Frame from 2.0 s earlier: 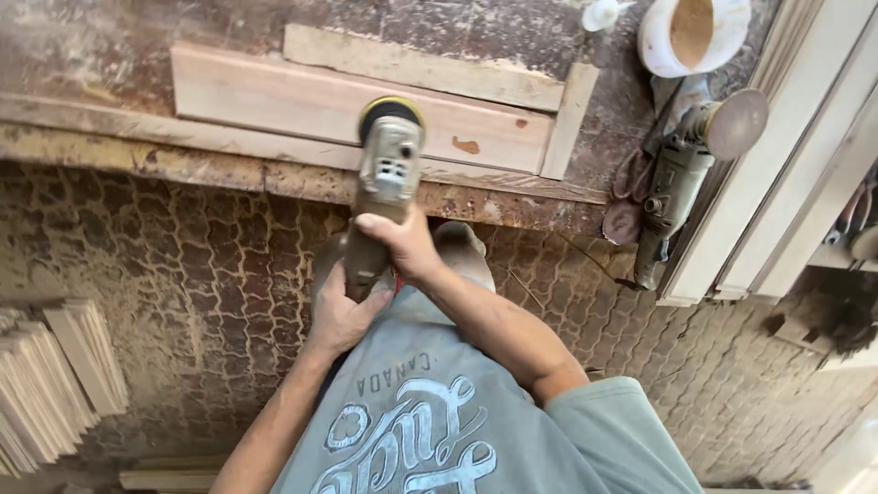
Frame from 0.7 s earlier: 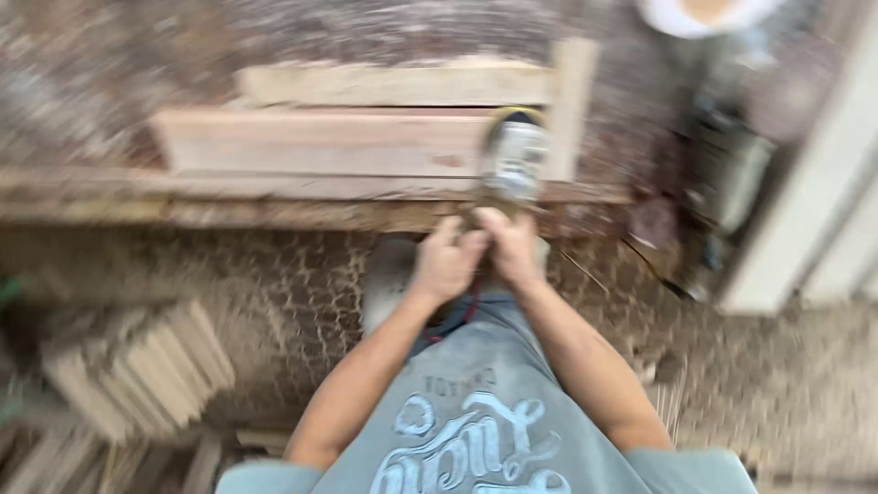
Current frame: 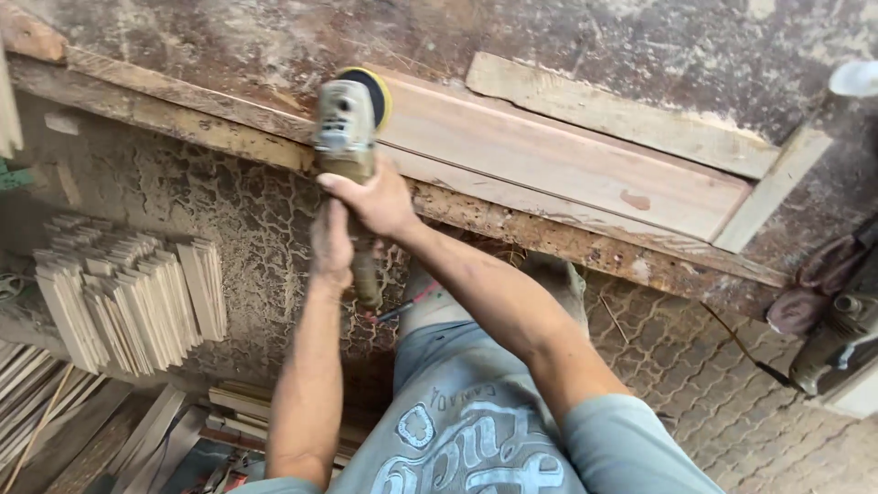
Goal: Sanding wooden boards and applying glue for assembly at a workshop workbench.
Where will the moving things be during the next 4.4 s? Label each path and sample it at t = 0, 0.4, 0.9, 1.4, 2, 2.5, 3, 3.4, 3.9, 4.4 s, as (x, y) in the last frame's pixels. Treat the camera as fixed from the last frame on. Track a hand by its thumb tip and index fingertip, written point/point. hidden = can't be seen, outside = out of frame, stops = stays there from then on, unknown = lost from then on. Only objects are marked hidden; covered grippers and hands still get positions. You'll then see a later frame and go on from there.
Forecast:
angle sander with yellow-rimmed pad: (348, 162) (524, 212) (625, 253) (339, 176) (658, 254) (441, 188) (494, 224) (687, 283) (713, 334) hidden
pinkish wooden board: (549, 161) (549, 161) (549, 161) (549, 161) (549, 161) (549, 161) (549, 161) (549, 161) (511, 150) (338, 123)
left hand: (351, 198)/(369, 192) (509, 251)/(491, 236) (621, 289)/(574, 262) (338, 213)/(352, 204) (636, 291)/(606, 276) (423, 237)/(418, 229) (474, 268)/(468, 261) (626, 348)/(602, 280) (455, 115)/(425, 69) (287, 140)/(280, 152)
right hand: (324, 181)/(347, 169) (507, 226)/(518, 208) (604, 264)/(604, 253) (300, 194)/(334, 180) (628, 271)/(621, 256) (415, 211)/(415, 216) (468, 244)/(478, 226) (669, 291)/(668, 268) (717, 359)/(750, 296) unknown

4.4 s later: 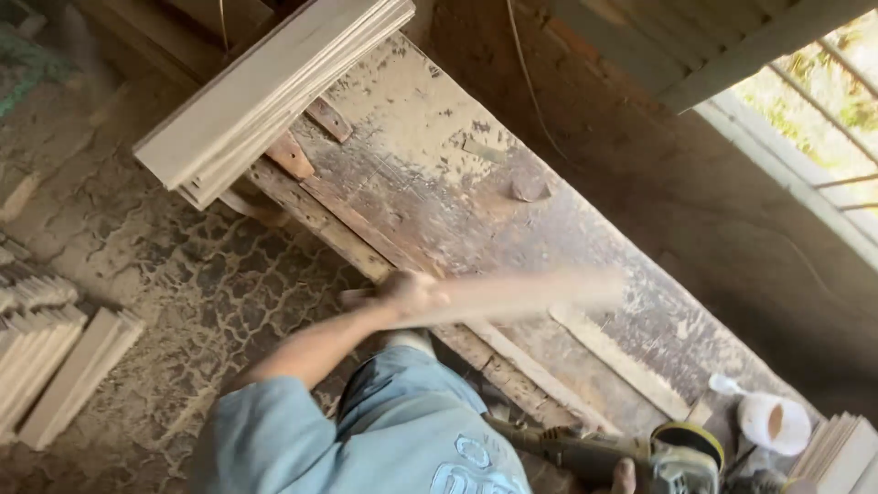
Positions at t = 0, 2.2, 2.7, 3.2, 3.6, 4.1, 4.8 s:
angle sander with yellow-rimmed pad: hidden hidden (504, 420) (519, 419) (481, 445) (483, 384) (503, 338)
pinkish wooden board: (487, 296) hidden hidden (370, 261) (370, 261) (370, 261) hidden
pale wooden board: (851, 464) (832, 473) (846, 490) (628, 406) (597, 336) (582, 333) (575, 351)

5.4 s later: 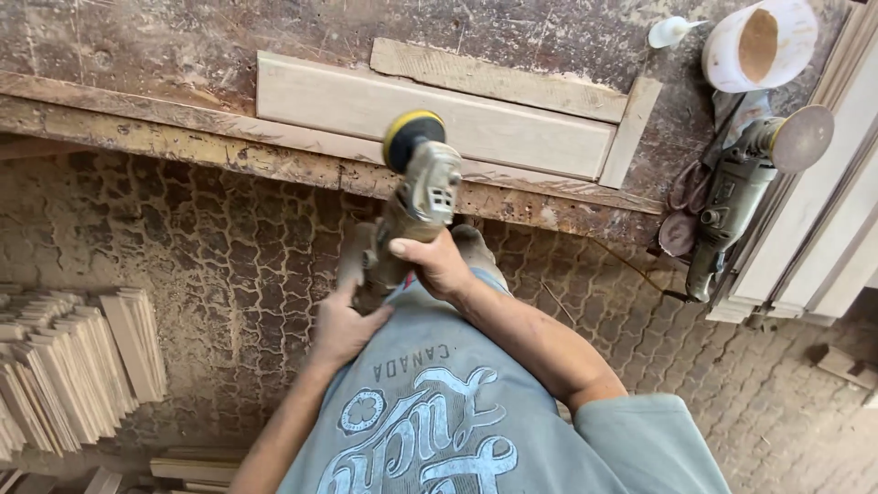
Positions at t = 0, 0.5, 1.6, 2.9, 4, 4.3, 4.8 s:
angle sander with yellow-rimmed pad: (409, 213) (330, 245) (252, 146) stops
small white glue bottle: (669, 30) (669, 30) (680, 22) (451, 218) (444, 162) (439, 156) (436, 157)
left hand: (395, 311)/(371, 289) (362, 312)/(377, 251) (365, 177)/(344, 169) (477, 224)/(455, 209) (461, 172)/(453, 181) (456, 166)/(450, 181) (451, 167)/(448, 183)
right hand: (388, 245)/(391, 217) (352, 300)/(360, 239) (655, 33)/(677, 10) (731, 80)/(726, 96) (545, 206)/(587, 143) stops

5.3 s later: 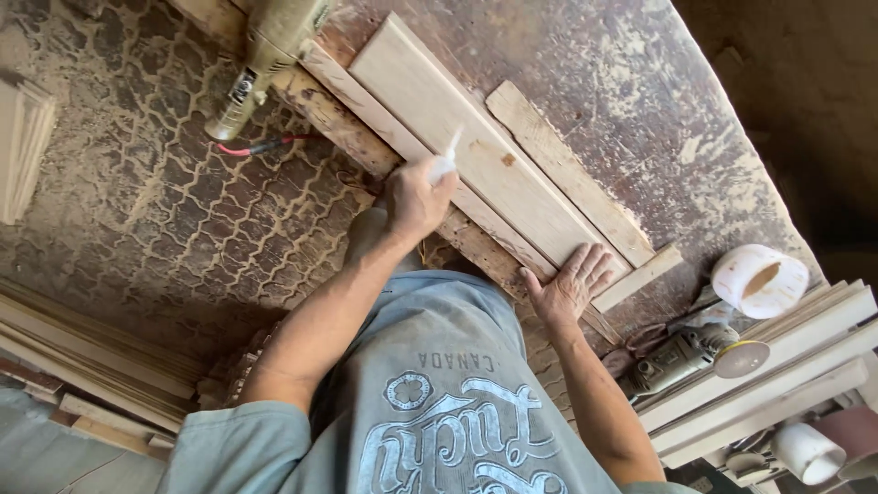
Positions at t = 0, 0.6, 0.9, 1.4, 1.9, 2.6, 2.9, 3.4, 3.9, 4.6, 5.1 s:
angle sander with yellow-rimmed pad: (279, 41) (279, 41) (279, 41) (279, 41) (279, 41) (279, 41) (279, 41) (279, 41) outside (408, 258) (515, 301)
small white glue bottle: (442, 166) (385, 92) (388, 107) (390, 93) (358, 178) (526, 274) (584, 316) (654, 304) (670, 309) stops
left hand: (453, 176)/(448, 179) (399, 101)/(395, 117) (395, 112)/(395, 127) (403, 103)/(390, 119) (362, 187)/(359, 191) (507, 282)/(517, 257) (515, 314)/(533, 289) (393, 230)/(382, 203) (311, 22)/outside (387, 266)/(373, 244) (446, 324)/(425, 294)
right hand: (523, 272)/(588, 243) (526, 272)/(594, 245) (527, 271)/(594, 244) (528, 268)/(593, 242) (380, 179)/(426, 120) (518, 314)/(544, 295) (559, 301)/(578, 296) (633, 286)/(670, 307) (501, 315)/(511, 304) (370, 276)/(400, 211) (519, 297)/(519, 287)

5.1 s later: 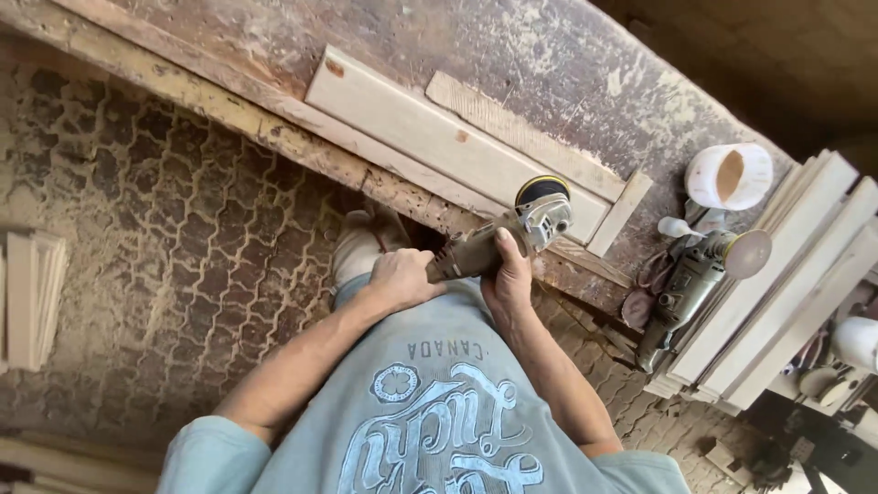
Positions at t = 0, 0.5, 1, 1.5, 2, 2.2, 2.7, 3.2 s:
angle sander with yellow-rimmed pad: (501, 240) (528, 250) (414, 182) (413, 166) (373, 155) (346, 135) (343, 139) (434, 187)
left hand: (449, 287)/(425, 269) (483, 304)/(462, 294) (403, 248)/(387, 273) (385, 227)/(374, 237) (344, 224)/(337, 238) (331, 212)/(326, 236) (330, 211)/(326, 230) (406, 245)/(386, 268)
right hand: (501, 233)/(501, 226) (528, 243)/(525, 239) (403, 183)/(411, 174) (397, 172)/(403, 166) (336, 152)/(345, 146) (313, 133)/(323, 127) (312, 139)/(321, 136) (415, 190)/(422, 186)

